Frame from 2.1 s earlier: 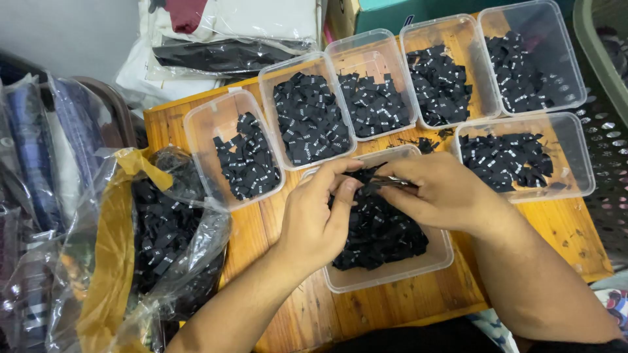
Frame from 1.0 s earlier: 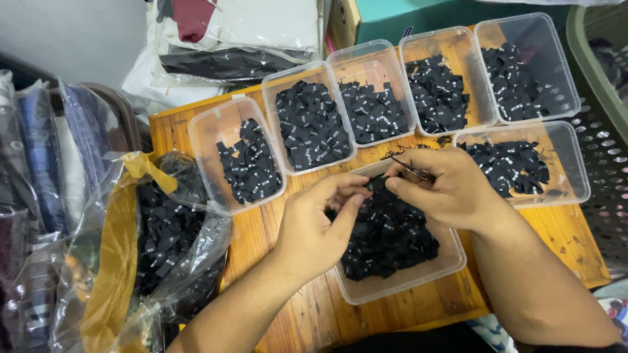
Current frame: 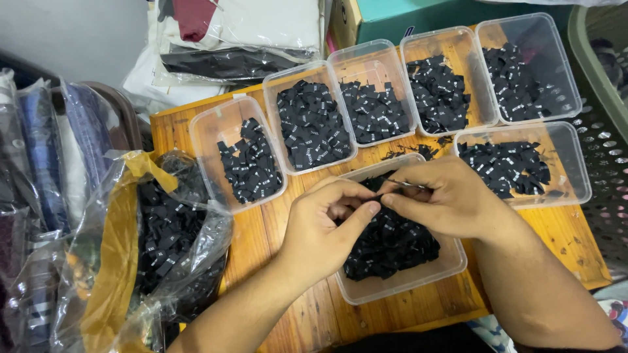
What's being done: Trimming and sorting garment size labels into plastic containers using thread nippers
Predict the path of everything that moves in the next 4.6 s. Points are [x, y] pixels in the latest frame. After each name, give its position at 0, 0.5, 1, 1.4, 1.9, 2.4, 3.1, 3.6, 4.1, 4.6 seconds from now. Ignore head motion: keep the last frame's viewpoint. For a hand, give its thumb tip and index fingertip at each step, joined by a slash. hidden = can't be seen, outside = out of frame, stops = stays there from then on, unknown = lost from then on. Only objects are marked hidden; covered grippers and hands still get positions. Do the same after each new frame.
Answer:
metal thread nippers: [412, 186] [391, 177] [372, 202] [371, 201] [371, 200] [372, 202] [373, 204] [384, 173] [417, 187] [435, 170]
small black size label: [376, 198] [358, 190] [359, 196] [359, 195] [359, 196] [360, 198] [363, 201] [366, 187] [380, 207] [389, 189]
left hand: [375, 203]/[372, 192] [352, 194]/[354, 180] [353, 198]/[355, 199] [352, 200]/[356, 202] [352, 201]/[356, 200] [352, 203]/[356, 202] [357, 208]/[358, 207] [356, 198]/[361, 189] [377, 215]/[366, 175] [363, 208]/[372, 199]
right hand: [383, 200]/[379, 199] [407, 176]/[385, 207] [384, 208]/[392, 229] [381, 212]/[381, 217] [381, 211]/[382, 219] [379, 212]/[381, 220] [381, 213]/[385, 222] [391, 184]/[388, 200] [389, 202]/[391, 206] [402, 183]/[403, 187]

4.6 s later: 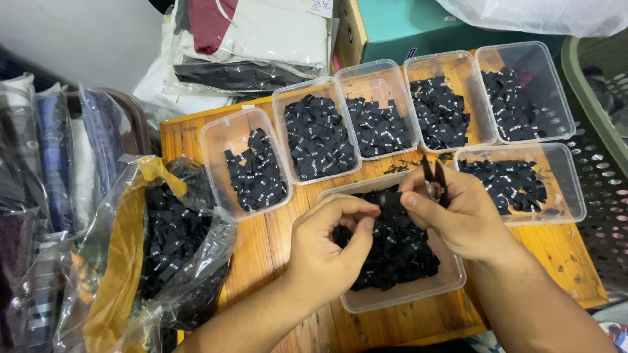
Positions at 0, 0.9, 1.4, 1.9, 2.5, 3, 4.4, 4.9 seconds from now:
metal thread nippers: [437, 184] [423, 148] [423, 193] [387, 223] [366, 255] [377, 250] [395, 213] [398, 215]
left hand: [367, 218]/[376, 211] [383, 253]/[389, 240] [354, 219]/[378, 218] [335, 228]/[358, 223] [305, 216]/[333, 203] [327, 222]/[341, 217] [358, 232]/[352, 230] [358, 230]/[353, 233]
right hand: [405, 196]/[405, 200] [417, 149]/[408, 134] [401, 195]/[392, 188] [386, 228]/[371, 219] [383, 248]/[352, 238] [373, 220]/[353, 233] [375, 231]/[380, 232] [372, 228]/[376, 229]

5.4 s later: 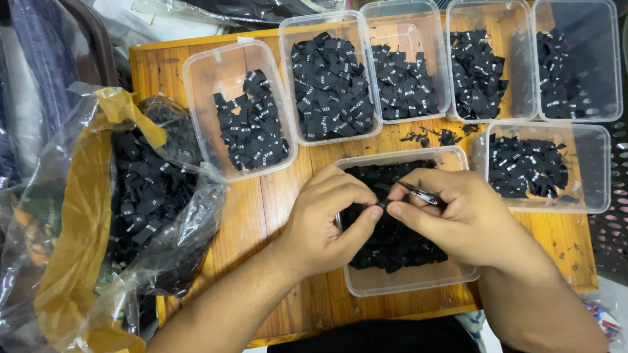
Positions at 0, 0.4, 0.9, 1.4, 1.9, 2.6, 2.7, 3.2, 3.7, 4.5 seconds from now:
metal thread nippers: [422, 194] [414, 178] [406, 191] [387, 203] [387, 203] [395, 191] [401, 189] [430, 183] [424, 203] [385, 195]
small black size label: [383, 204] [379, 194] [377, 191] [372, 196] [373, 195] [377, 190] [379, 190] [391, 191] [387, 210] [372, 190]
left hand: [379, 204]/[376, 209] [374, 199]/[372, 201] [367, 193]/[376, 191] [366, 197]/[369, 200] [367, 198]/[371, 205] [369, 194]/[378, 183] [363, 194]/[364, 169] [354, 201]/[387, 184] [385, 211]/[394, 206] [364, 195]/[369, 188]
right hand: [393, 208]/[394, 206] [426, 183]/[394, 180] [412, 207]/[393, 185] [397, 219]/[402, 230] [397, 220]/[409, 231] [404, 205]/[403, 221] [409, 202]/[402, 217] [400, 204]/[401, 190] [394, 215]/[430, 226] [390, 210]/[392, 215]

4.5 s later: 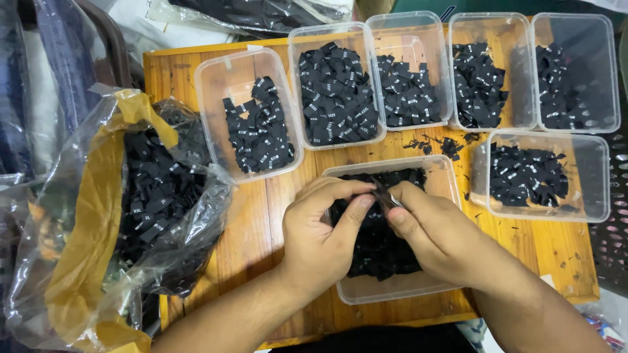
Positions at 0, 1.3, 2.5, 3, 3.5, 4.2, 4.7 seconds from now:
metal thread nippers: [388, 198] [384, 200] [387, 194] [471, 182] [478, 176] [488, 180] [489, 179]
small clear plastic tub of black labels: [248, 115] [248, 115] [248, 115] [241, 103] [239, 100] [241, 101] [250, 129]
small black size label: [376, 191] [373, 193] [377, 195] [301, 138] hidden hidden hidden
left hand: [368, 196]/[372, 190] [366, 198]/[369, 194] [367, 195]/[371, 197] [298, 147]/[297, 132] [273, 138]/[276, 124] [265, 148]/[268, 124] [277, 154]/[273, 129]
right hand: [392, 213]/[394, 219] [387, 215]/[393, 218] [396, 207]/[398, 217] [476, 198]/[446, 213] [484, 193]/[454, 199] [499, 193]/[464, 195] [498, 193]/[465, 189]

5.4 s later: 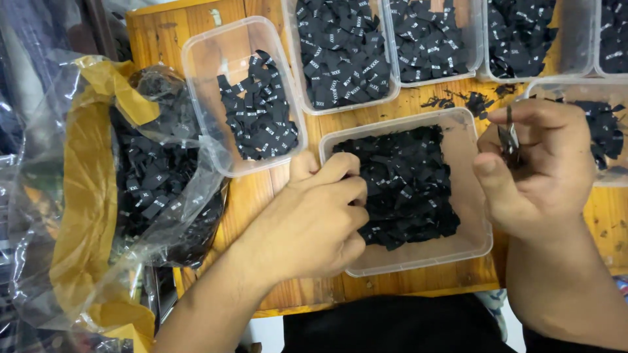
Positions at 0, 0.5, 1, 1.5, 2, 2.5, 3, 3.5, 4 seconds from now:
metal thread nippers: [510, 142] [515, 145] [508, 152] [508, 159] [519, 160] [441, 249] [432, 240] [467, 201] [452, 179]
small black size label: hidden hidden hidden hidden hidden hidden hidden [414, 198] [387, 195]
left hand: [359, 233]/[345, 228] [369, 205]/[350, 223] [381, 191]/[382, 186] [359, 188]/[396, 189] [393, 200]/[403, 195] [364, 189]/[394, 190] [358, 191]/[388, 193] [403, 230]/[399, 196] [378, 202]/[379, 191]
right hand: [482, 156]/[515, 119] [479, 153]/[515, 120] [469, 156]/[497, 124] [459, 158]/[473, 146] [466, 149]/[484, 142] [477, 225]/[482, 245] [458, 234]/[466, 236] [416, 216]/[420, 219] [451, 196]/[426, 164]

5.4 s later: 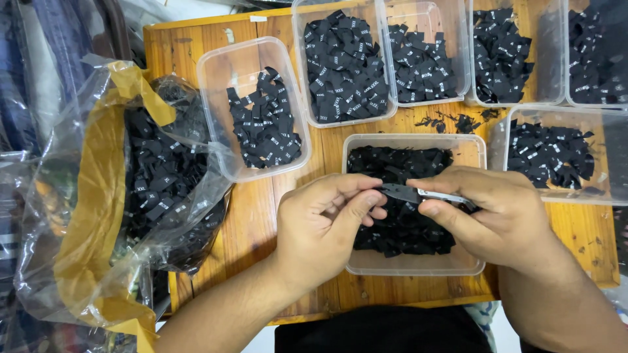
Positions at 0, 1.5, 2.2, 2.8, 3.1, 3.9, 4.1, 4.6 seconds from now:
left hand: [374, 194]/[379, 183] [375, 197]/[380, 189] [379, 203]/[383, 191] [380, 202]/[383, 191] [380, 203]/[384, 191] stops

